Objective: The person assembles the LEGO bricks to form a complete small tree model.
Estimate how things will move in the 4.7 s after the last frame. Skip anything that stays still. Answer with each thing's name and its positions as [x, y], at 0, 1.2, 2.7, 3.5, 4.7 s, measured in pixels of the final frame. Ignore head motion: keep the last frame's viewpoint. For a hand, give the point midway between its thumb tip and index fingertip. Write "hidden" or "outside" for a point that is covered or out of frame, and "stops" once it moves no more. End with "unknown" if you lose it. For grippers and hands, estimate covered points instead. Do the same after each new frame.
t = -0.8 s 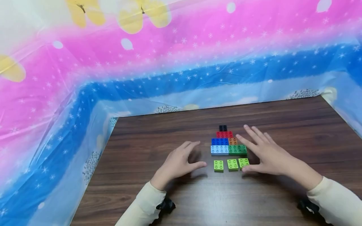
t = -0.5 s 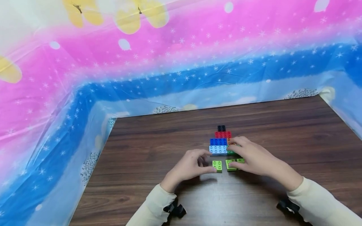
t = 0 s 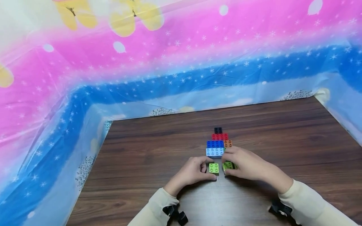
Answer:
lime green square brick: [214, 168] [212, 167] [211, 161] stops
lime green square brick: [227, 166] [226, 167] [219, 160] stops
left hand: [211, 168] [208, 167] [210, 160] stops
right hand: [218, 167] [219, 168] [215, 158] stops

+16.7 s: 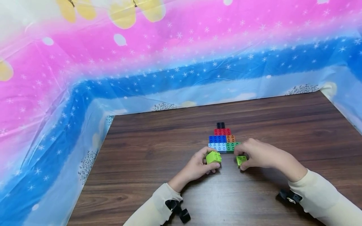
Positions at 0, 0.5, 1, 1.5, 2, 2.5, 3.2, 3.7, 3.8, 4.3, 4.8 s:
lime green square brick: [242, 161] [241, 160] [241, 161] [236, 158] [232, 155] [230, 151] [227, 152] [224, 153] [224, 153] stops
right hand: [231, 162] [230, 162] [229, 160] [225, 157] [223, 153] [221, 148] [219, 149] [217, 150] [216, 151] stops

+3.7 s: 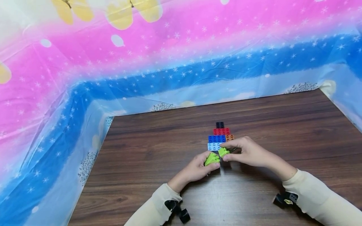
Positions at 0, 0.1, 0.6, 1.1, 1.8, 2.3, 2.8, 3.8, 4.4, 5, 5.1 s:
right hand: [216, 150] [215, 150] [214, 151] [213, 152] [212, 153] [212, 153] stops

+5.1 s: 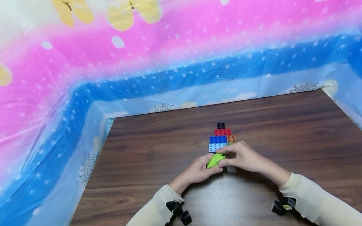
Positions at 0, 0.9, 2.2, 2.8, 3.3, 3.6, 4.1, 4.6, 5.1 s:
light blue rectangular brick: [216, 147] [216, 147] [216, 147] [216, 147] [216, 147] [216, 147] [215, 147] [221, 157] [220, 150]
left hand: [216, 164] [215, 163] [216, 163] [216, 162] [216, 162] [215, 155] [212, 153] stops
right hand: [212, 156] [212, 156] [212, 156] [211, 157] [211, 157] [210, 144] [217, 152] [217, 159] [221, 152]

